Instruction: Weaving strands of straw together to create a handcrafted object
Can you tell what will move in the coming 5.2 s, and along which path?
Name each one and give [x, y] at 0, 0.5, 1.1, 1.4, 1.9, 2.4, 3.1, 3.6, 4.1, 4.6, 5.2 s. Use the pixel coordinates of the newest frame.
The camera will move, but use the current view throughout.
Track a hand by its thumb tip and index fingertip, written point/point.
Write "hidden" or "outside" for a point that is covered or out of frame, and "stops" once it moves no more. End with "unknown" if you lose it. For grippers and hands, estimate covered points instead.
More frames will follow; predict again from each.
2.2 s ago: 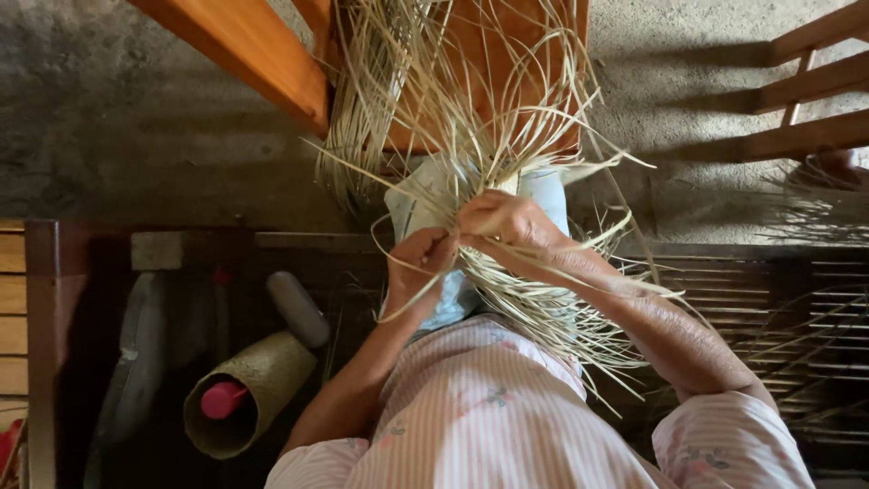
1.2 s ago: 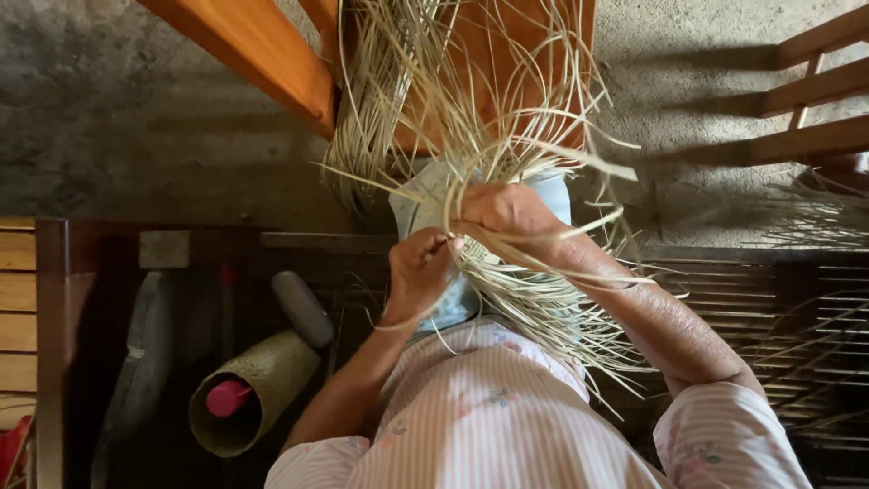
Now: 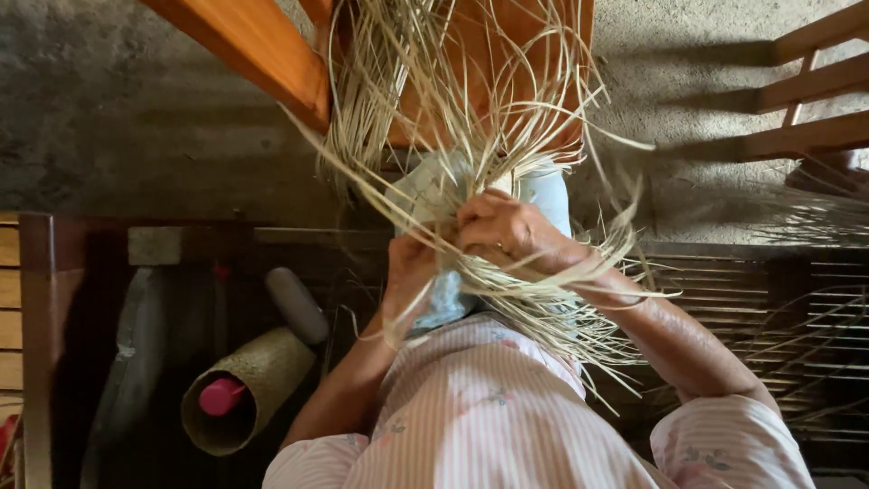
left hand: [451, 232]/[457, 237] [465, 246]/[456, 247] [459, 242]/[456, 240] [460, 237]/[455, 241] [462, 244]/[461, 238] [471, 235]/[456, 255] [457, 223]/[457, 227] [483, 220]/[470, 223] [465, 221]/[460, 235] [467, 228]/[462, 221] [461, 228]/[456, 224]
right hand: [465, 245]/[459, 247] [449, 236]/[448, 235] [464, 238]/[460, 239] [463, 226]/[450, 225] [448, 226]/[450, 224] [467, 224]/[476, 228] [469, 260]/[473, 248] [460, 237]/[474, 167] [661, 203]/[661, 241] [488, 279]/[499, 248] [531, 244]/[518, 231]

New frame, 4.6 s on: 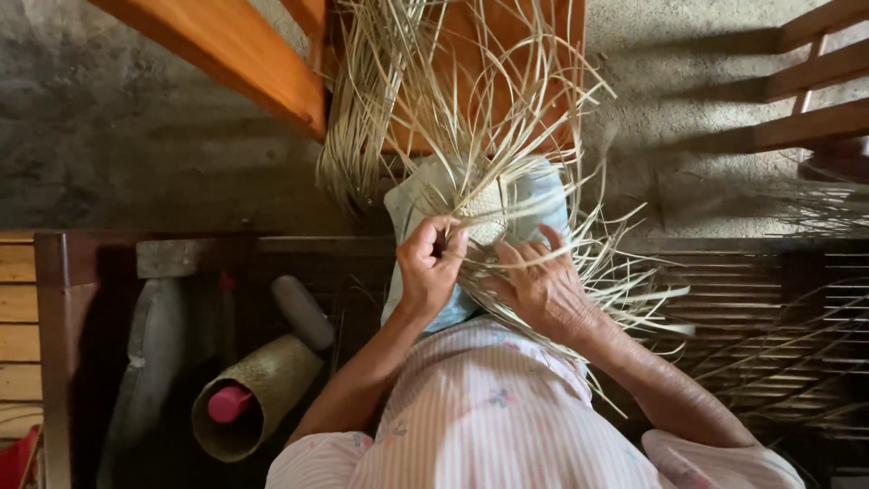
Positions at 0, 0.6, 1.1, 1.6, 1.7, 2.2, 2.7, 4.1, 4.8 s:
left hand: [464, 230]/[459, 224] [458, 231]/[453, 227] [464, 239]/[461, 239] [462, 228]/[456, 220] [464, 229]/[459, 223] [306, 187]/[303, 191] [479, 249]/[469, 245] [458, 234]/[461, 231] [455, 232]/[450, 230]
right hand: [486, 281]/[496, 250] [528, 245]/[514, 232] [516, 304]/[497, 305] [517, 271]/[503, 257] [520, 264]/[504, 246] [513, 269]/[502, 260] [509, 261]/[499, 259] [460, 227]/[463, 227] [545, 219]/[548, 233]

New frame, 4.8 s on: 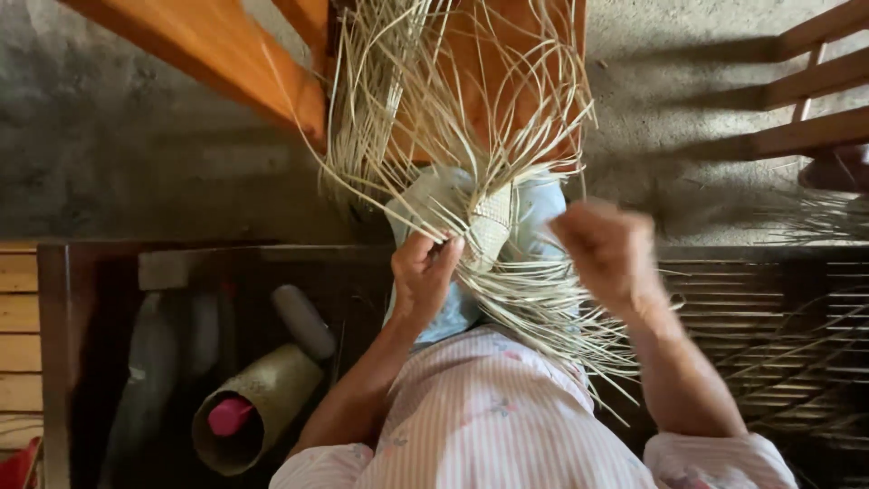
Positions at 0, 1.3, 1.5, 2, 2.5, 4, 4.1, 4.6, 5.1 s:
left hand: [456, 239]/[451, 237] [462, 243]/[457, 241] [465, 243]/[460, 241] [469, 243]/[465, 242] [454, 239]/[453, 238] [461, 235]/[445, 220] [459, 231]/[443, 218] [455, 234]/[444, 228] [451, 232]/[440, 236]
right hand: [546, 227]/[550, 241] [464, 234]/[475, 239] [467, 232]/[481, 240] [471, 240]/[484, 240] [467, 264]/[465, 263] [468, 284]/[486, 292] [471, 279]/[489, 287] [454, 239]/[443, 223] [404, 301]/[394, 288]

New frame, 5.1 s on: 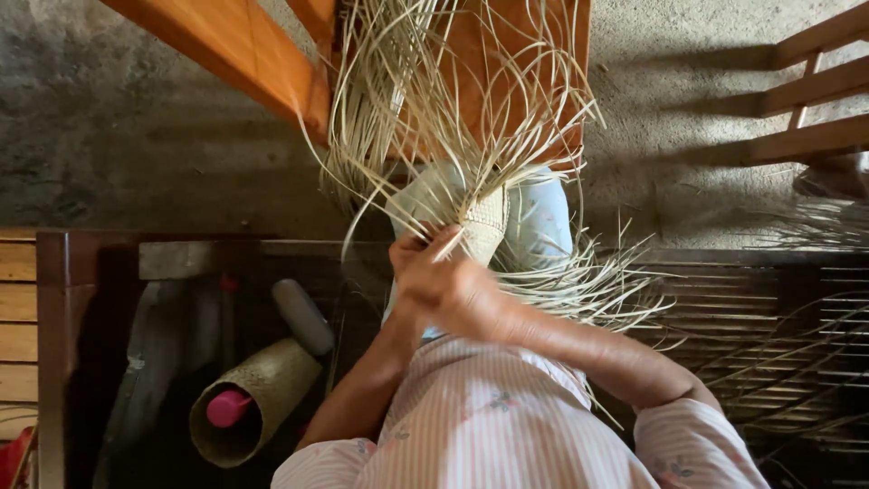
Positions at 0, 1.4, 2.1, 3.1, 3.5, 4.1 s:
left hand: [456, 233]/[444, 237] [447, 247]/[447, 250] [456, 251]/[454, 253] [448, 253]/[446, 256] [448, 248]/[449, 254] [453, 246]/[456, 256]
right hand: [409, 300]/[400, 287] [449, 313]/[457, 250] [453, 316]/[466, 253] [505, 270]/[497, 215] [442, 238]/[440, 237] [446, 228]/[449, 231]

